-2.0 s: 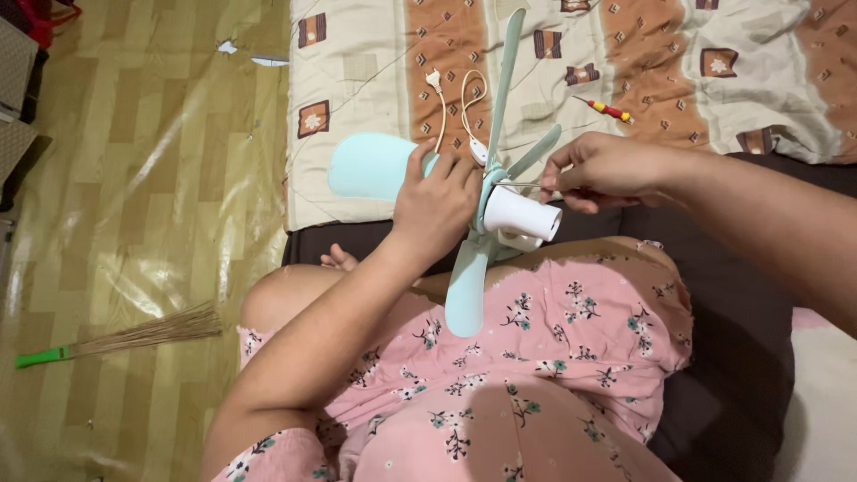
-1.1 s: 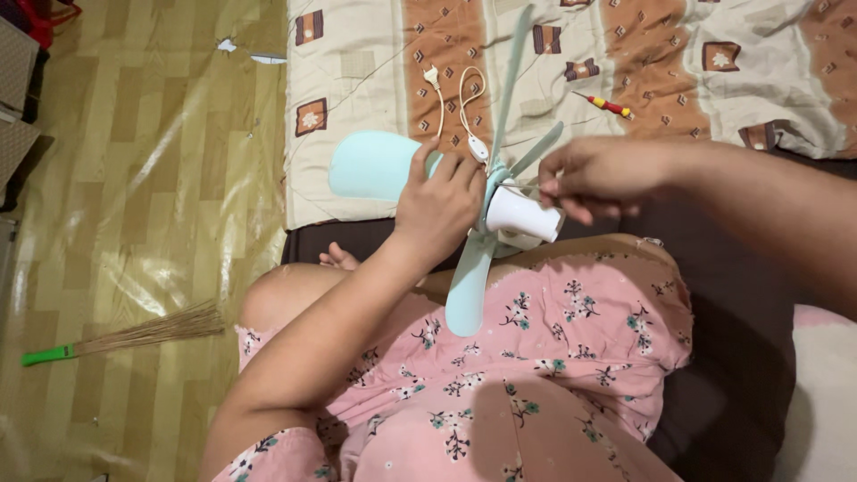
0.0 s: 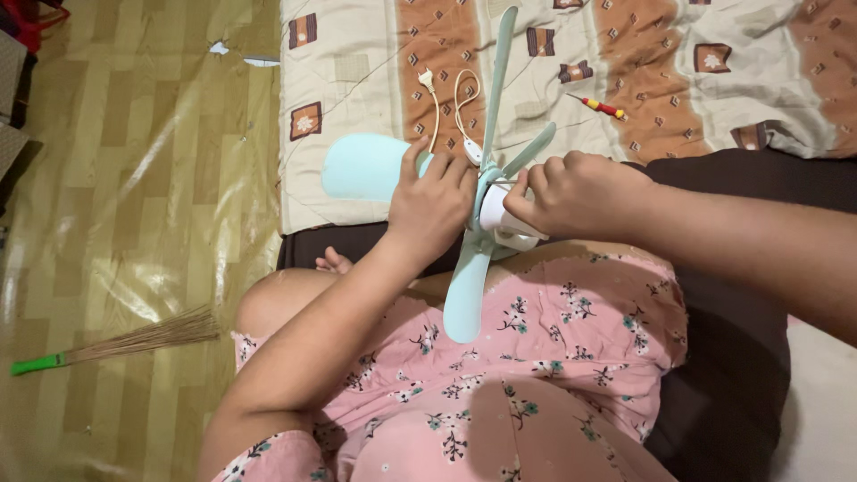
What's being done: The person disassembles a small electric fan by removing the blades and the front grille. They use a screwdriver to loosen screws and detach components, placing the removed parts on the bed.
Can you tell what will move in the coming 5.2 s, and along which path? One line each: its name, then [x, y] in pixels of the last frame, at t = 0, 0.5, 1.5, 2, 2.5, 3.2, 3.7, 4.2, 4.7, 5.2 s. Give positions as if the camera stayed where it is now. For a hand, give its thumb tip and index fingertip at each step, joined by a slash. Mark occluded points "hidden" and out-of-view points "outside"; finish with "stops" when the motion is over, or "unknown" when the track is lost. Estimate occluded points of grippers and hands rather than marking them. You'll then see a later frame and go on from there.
small white electric fan: [502, 214] [505, 215] [506, 209] [504, 201] [520, 194] [509, 204] [514, 202] [510, 204] [514, 204] [519, 200]
light blue fan blade: [465, 295] [465, 295] [465, 295] [464, 301] [402, 247] [375, 183] [375, 168] stops
light blue fan blade: [364, 167] [365, 170] [385, 157] [403, 141] [403, 141] [403, 141] [403, 141] [403, 141] [403, 141] [406, 175]
left hand: [462, 186]/[462, 178] [462, 186]/[464, 178] [461, 195]/[465, 165] [476, 284]/[432, 282] [407, 222]/[394, 225] [365, 143]/[349, 112] [474, 253]/[468, 248] [485, 238]/[459, 196] [493, 171]/[502, 147] [479, 181]/[487, 142]
right hand: [544, 192]/[537, 176] [550, 197]/[537, 180] [499, 218]/[516, 181] [499, 196]/[507, 170] [521, 186]/[524, 166] [507, 201]/[511, 178] [515, 191]/[520, 172] [509, 197]/[516, 176] [511, 196]/[516, 173] [518, 192]/[523, 169]

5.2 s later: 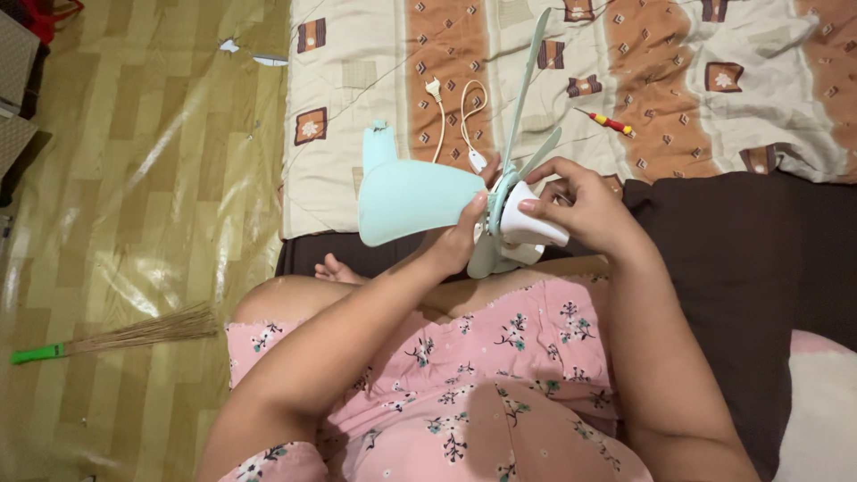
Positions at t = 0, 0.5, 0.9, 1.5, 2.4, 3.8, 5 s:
small white electric fan: [525, 217] [528, 217] [524, 220] [523, 223] [527, 220] [529, 234] [530, 235]
light blue fan blade: [418, 199] [394, 138] [360, 143] [382, 168] stops
thin metal screwdriver: hidden hidden hidden hidden [553, 186] [519, 168] [512, 165]
left hand: [485, 197]/[495, 158] [464, 166]/[460, 172] [388, 178]/[387, 189] [397, 161]/[360, 179] [501, 185]/[521, 174] [502, 173]/[528, 184] [512, 174]/[531, 193]
right hand: [524, 209]/[529, 186] [528, 211]/[532, 187] [527, 214]/[529, 190] [524, 221]/[527, 198] [526, 214]/[531, 190] [520, 209]/[526, 194] [518, 215]/[535, 202]

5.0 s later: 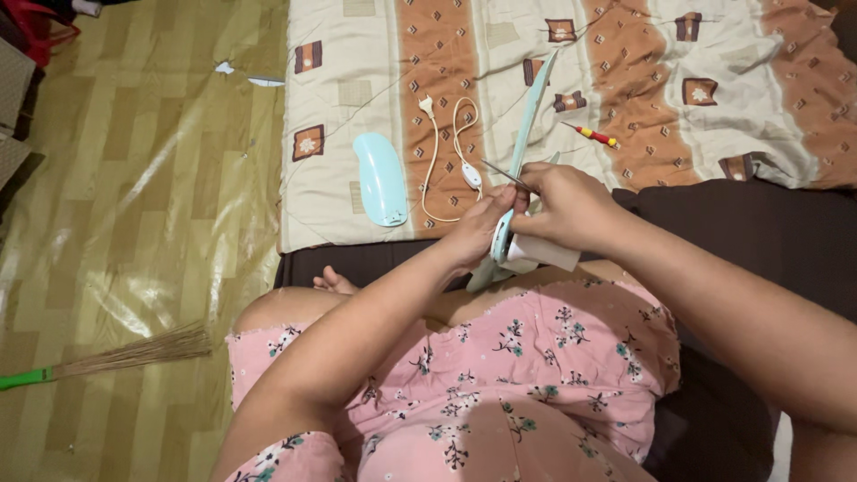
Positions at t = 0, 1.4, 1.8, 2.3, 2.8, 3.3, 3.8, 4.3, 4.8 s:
small white electric fan: [528, 244] [521, 236] [520, 234] [547, 237] [554, 236] [519, 209] [487, 159] [529, 92] [537, 114]
thin metal screwdriver: [509, 177] [551, 147] [554, 185] [573, 213] [586, 210] [561, 189] [523, 123] hidden hidden
left hand: [508, 185]/[526, 204] [494, 180]/[520, 186] [492, 177]/[519, 183] [519, 192]/[530, 194] [541, 209]/[534, 192] [497, 174]/[509, 171] [441, 131]/[475, 134] [500, 162]/[484, 117] [514, 180]/[497, 137]
right hand: [516, 224]/[532, 212] [537, 191]/[540, 191] [538, 231]/[543, 219] [568, 264]/[550, 230] [575, 258]/[562, 230] [533, 226]/[535, 205] [499, 172]/[500, 151] [551, 65]/[535, 91] [561, 87]/[545, 112]

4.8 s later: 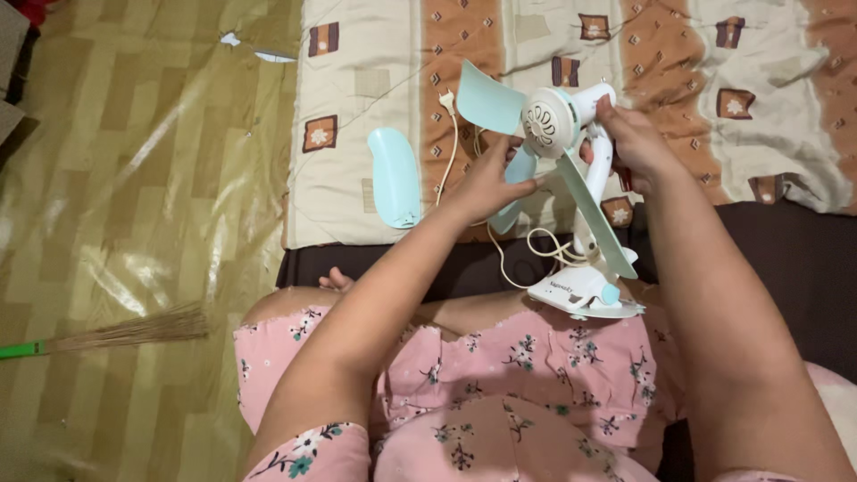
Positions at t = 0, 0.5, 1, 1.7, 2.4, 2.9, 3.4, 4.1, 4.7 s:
small white electric fan: [569, 118] [583, 103] [521, 167] [560, 238] [557, 192] [568, 185] [553, 189] [516, 229] [513, 240]
light blue fan blade: [596, 217] [596, 217] [596, 217] [596, 217] [596, 217] [519, 292] [505, 257] hidden hidden
thin metal screwdriver: hidden hidden [581, 153] [615, 234] [607, 199] [617, 195] [607, 204] [571, 231] [567, 243]
left hand: [539, 184]/[523, 138] [541, 173]/[527, 112] [459, 117]/[493, 118] [548, 203]/[530, 178] [509, 196]/[490, 194] [515, 270]/[515, 249] [488, 258]/[495, 226] [472, 223]/[481, 200] [478, 224]/[489, 172]
right hand: [597, 92]/[577, 117] [643, 73]/[595, 98] [553, 179]/[550, 148] [577, 249]/[580, 217] [577, 209]/[581, 189] [582, 197]/[585, 175] [569, 208]/[573, 188] [539, 254]/[543, 221] [536, 265]/[532, 239]

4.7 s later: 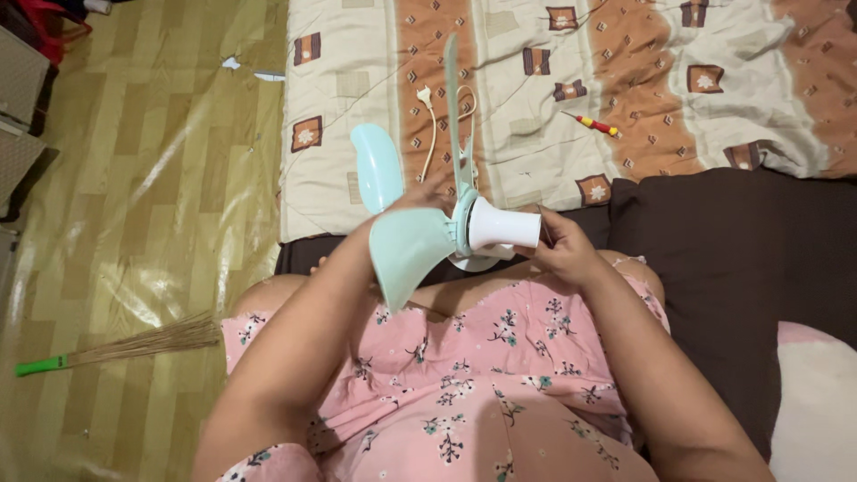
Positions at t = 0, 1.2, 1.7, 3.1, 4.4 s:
small white electric fan: [493, 226] [566, 213] [563, 217] [538, 223] [508, 236]
light blue fan blade: hidden [485, 120] [504, 73] [380, 143] [367, 157]
left hand: [457, 213]/[466, 162] [544, 203]/[534, 158] [532, 218]/[508, 147] [406, 182]/[379, 133] [477, 169]/[481, 146]
right hand: [516, 249]/[511, 224] [586, 227]/[579, 205] [580, 233]/[573, 208] [562, 236]/[553, 215] [547, 253]/[531, 223]

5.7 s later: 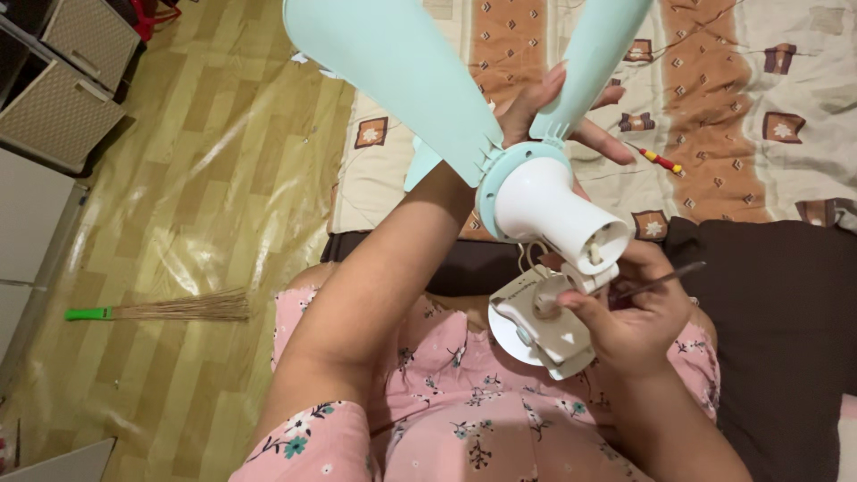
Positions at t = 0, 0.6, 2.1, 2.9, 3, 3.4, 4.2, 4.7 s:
small white electric fan: [549, 212] [566, 249] [570, 229] [548, 229] [541, 228] [543, 230] [533, 278] [532, 279]
thin metal screwdriver: [659, 280] [682, 326] [706, 313] [676, 314] [664, 316] [665, 318] [648, 369] [647, 373]
left hand: [559, 69]/[622, 77] [606, 85]/[663, 125] [564, 80]/[630, 79] [607, 145]/[633, 201] [608, 153]/[628, 210] [617, 163]/[628, 223] [618, 177]/[635, 214] [597, 157]/[644, 182]
right hand: [568, 296]/[603, 249] [577, 338]/[619, 283] [608, 331]/[627, 267] [568, 325]/[599, 268] [555, 323]/[593, 268] [555, 325]/[592, 268] [541, 375]/[578, 309] [530, 374]/[569, 306]

